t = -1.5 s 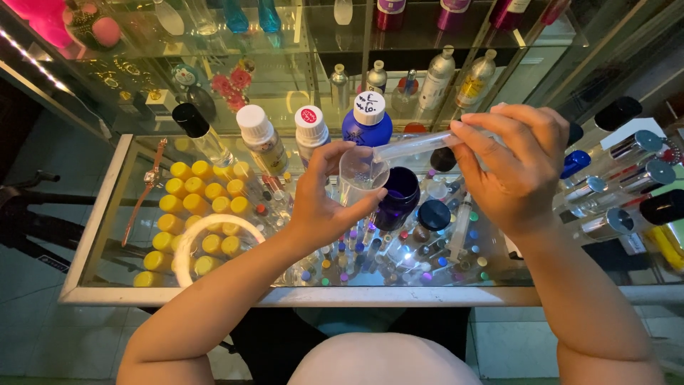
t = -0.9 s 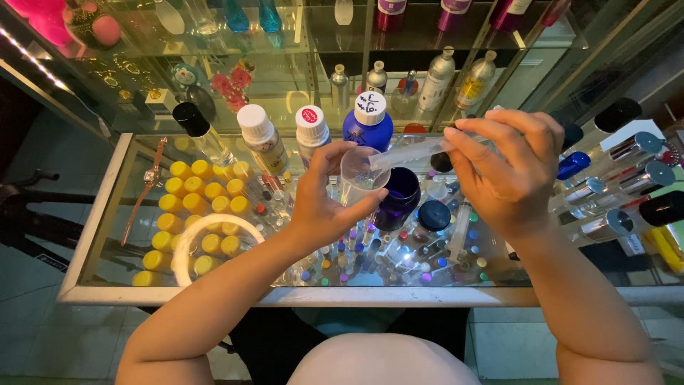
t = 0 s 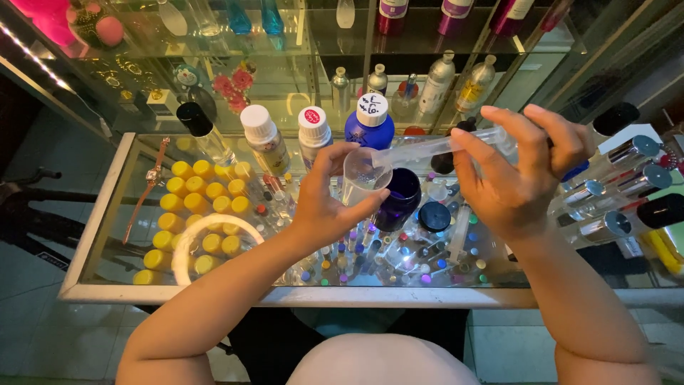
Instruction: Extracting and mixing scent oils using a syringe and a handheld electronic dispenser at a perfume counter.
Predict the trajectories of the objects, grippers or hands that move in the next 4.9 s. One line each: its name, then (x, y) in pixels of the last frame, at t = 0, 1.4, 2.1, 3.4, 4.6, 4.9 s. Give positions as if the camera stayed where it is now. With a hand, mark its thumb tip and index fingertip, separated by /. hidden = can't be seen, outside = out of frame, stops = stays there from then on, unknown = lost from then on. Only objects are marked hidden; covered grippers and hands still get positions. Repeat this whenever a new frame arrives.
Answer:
clear plastic measuring cup: (366, 176) (279, 165) (240, 181) stops
narrow clear graduated cylinder: (436, 148) (387, 190) (279, 186) stops
black screw cap: (434, 216) (434, 216) (434, 216) (431, 218) (400, 186) (401, 183)
left hand: (384, 195)/(358, 148) (304, 191)/(293, 128) (256, 191)/(232, 148) (372, 243)/(354, 226) (402, 230)/(392, 175) (401, 229)/(393, 175)
right hand: (459, 128)/(454, 135) (361, 220)/(364, 208) (283, 205)/(288, 194) (437, 236)/(433, 216) (407, 201)/(389, 177) (398, 204)/(389, 173)

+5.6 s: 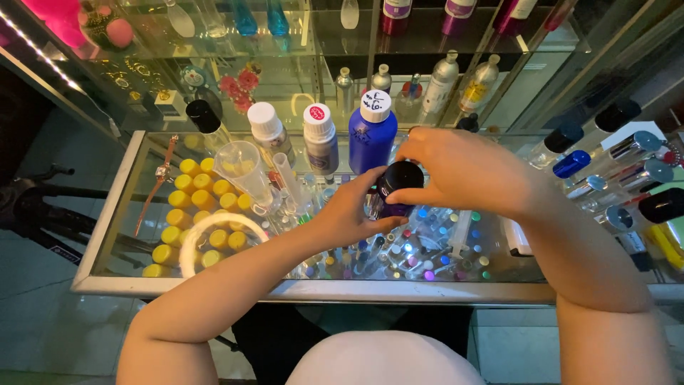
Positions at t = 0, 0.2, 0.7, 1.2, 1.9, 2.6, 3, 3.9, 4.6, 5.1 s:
clear plastic measuring cup: (244, 171) (244, 171) (244, 171) (244, 171) (244, 171) (244, 171) (244, 171) (244, 171) (236, 173) (278, 216)
dark purple wide-mouth bottle: (394, 197) (396, 197) (396, 195) (394, 194) (410, 181) (413, 142) (416, 137) stops
black screw cap: (404, 176) (402, 175) (404, 178) (403, 176) (422, 162) (423, 116) stops
white handheld electric mixer: (517, 235) (517, 235) (517, 235) (517, 235) (517, 235) (517, 235) (517, 235) (519, 225) (563, 196) (657, 164)
left hand: (403, 222)/(395, 170) (403, 223)/(394, 171) (403, 225)/(394, 170) (402, 224)/(392, 168) (402, 225)/(387, 178) (396, 224)/(386, 194) (402, 242)/(401, 205) (238, 199)/(158, 167) (257, 189)/(236, 163) (307, 238)/(286, 200)
right hand: (389, 201)/(407, 176) (390, 186)/(441, 184) (411, 169)/(395, 127) (404, 206)/(376, 160) (421, 192)/(410, 151) (422, 148)/(416, 111) (490, 231)/(513, 201) (502, 226)/(526, 204) (563, 198)/(549, 169) (618, 171)/(656, 138)

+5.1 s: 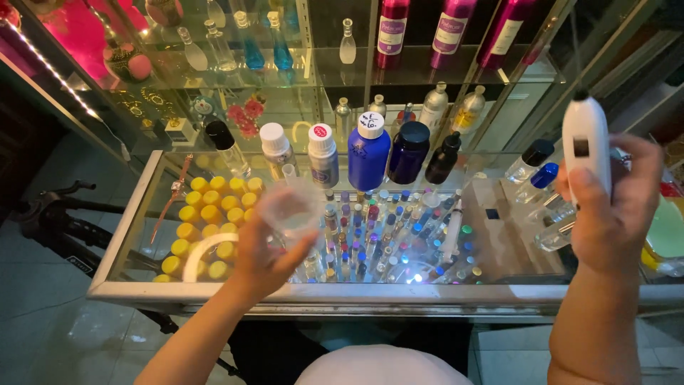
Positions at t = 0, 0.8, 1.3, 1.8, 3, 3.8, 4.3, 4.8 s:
clear plastic measuring cup: (291, 212) (389, 184) (386, 181) (394, 189) stops
white handheld electric mixer: (587, 150) (518, 102) (521, 102) (465, 130) (456, 136) (455, 137) (437, 149) (441, 147)
left hand: (315, 233)/(298, 199) (395, 209)/(394, 173) (388, 199)/(388, 169) (390, 205)/(388, 181) (389, 202)/(392, 182) stops
right hand: (577, 170)/(606, 143) (535, 102)/(504, 99) (503, 124)/(510, 93) (442, 157)/(452, 123) (434, 164)/(446, 126) (434, 165)/(449, 126) (415, 180)/(429, 139) (418, 177)/(432, 137)

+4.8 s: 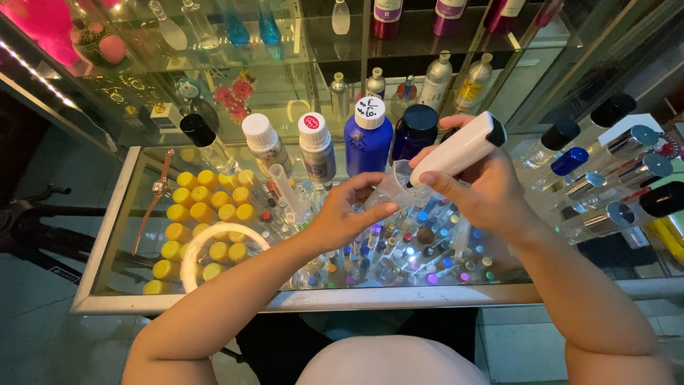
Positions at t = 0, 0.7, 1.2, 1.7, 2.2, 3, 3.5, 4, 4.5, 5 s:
white handheld electric mixer: (457, 150) (489, 134) (466, 145) (448, 156) (469, 143) (455, 152) (450, 154) (482, 138) (465, 147) (447, 157)
right hand: (425, 176)/(441, 127) (455, 158)/(474, 108) (433, 170)/(450, 119) (414, 184)/(436, 131) (428, 174)/(453, 122) (419, 181)/(442, 130) (415, 182)/(438, 131) (441, 163)/(466, 111) (427, 178)/(453, 126) (411, 185)/(434, 133)

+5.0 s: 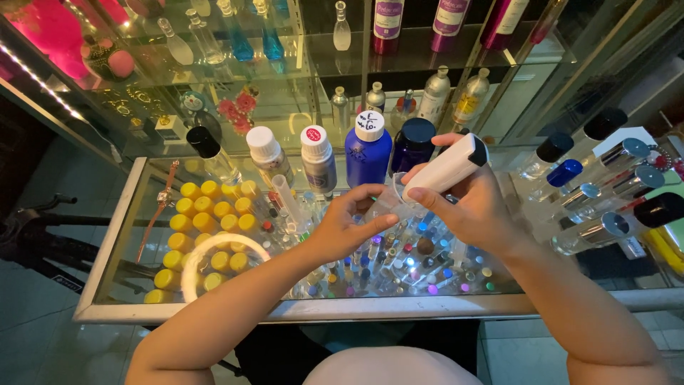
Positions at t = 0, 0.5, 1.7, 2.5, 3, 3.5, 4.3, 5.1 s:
white handheld electric mixer: (445, 169) (457, 164) (455, 165) (448, 168) (470, 154) (474, 153) (449, 167) (469, 156)
left hand: (399, 220)/(395, 195) (399, 220)/(395, 194) (398, 219)/(395, 193) (397, 218)/(393, 193) (397, 215)/(392, 193) (399, 219)/(396, 195) (398, 219)/(396, 196) (393, 207)/(398, 190)
right hand: (410, 195)/(432, 146) (420, 192)/(445, 142) (418, 193)/(444, 142) (411, 195)/(437, 146) (433, 177)/(460, 131) (437, 175)/(464, 127) (415, 194)/(441, 145) (434, 180)/(463, 133)

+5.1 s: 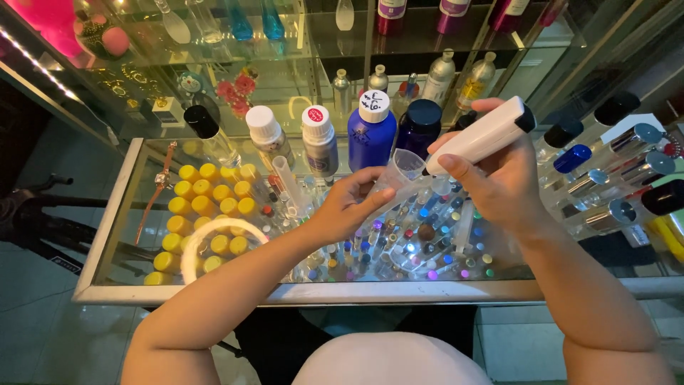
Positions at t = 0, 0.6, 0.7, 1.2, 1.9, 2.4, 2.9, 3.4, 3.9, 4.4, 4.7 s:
white handheld electric mixer: (479, 136) (477, 137) (472, 140) (452, 152) (477, 139) (485, 137) (465, 147) (454, 154) (478, 141) (495, 133) (478, 141)
left hand: (398, 188)/(402, 171) (399, 193)/(403, 174) (399, 193)/(403, 175) (399, 196)/(402, 177) (401, 197)/(401, 177) (401, 196)/(401, 176) (399, 193)/(403, 178) (399, 197)/(406, 181) stops
right hand: (441, 160)/(473, 111) (437, 163)/(469, 112) (432, 166)/(464, 115) (413, 179)/(442, 126) (438, 165)/(468, 113) (441, 163)/(472, 112) (423, 175)/(455, 125) (412, 179)/(443, 130) (436, 165)/(467, 116) (456, 159)/(489, 107) (442, 166)/(471, 116)

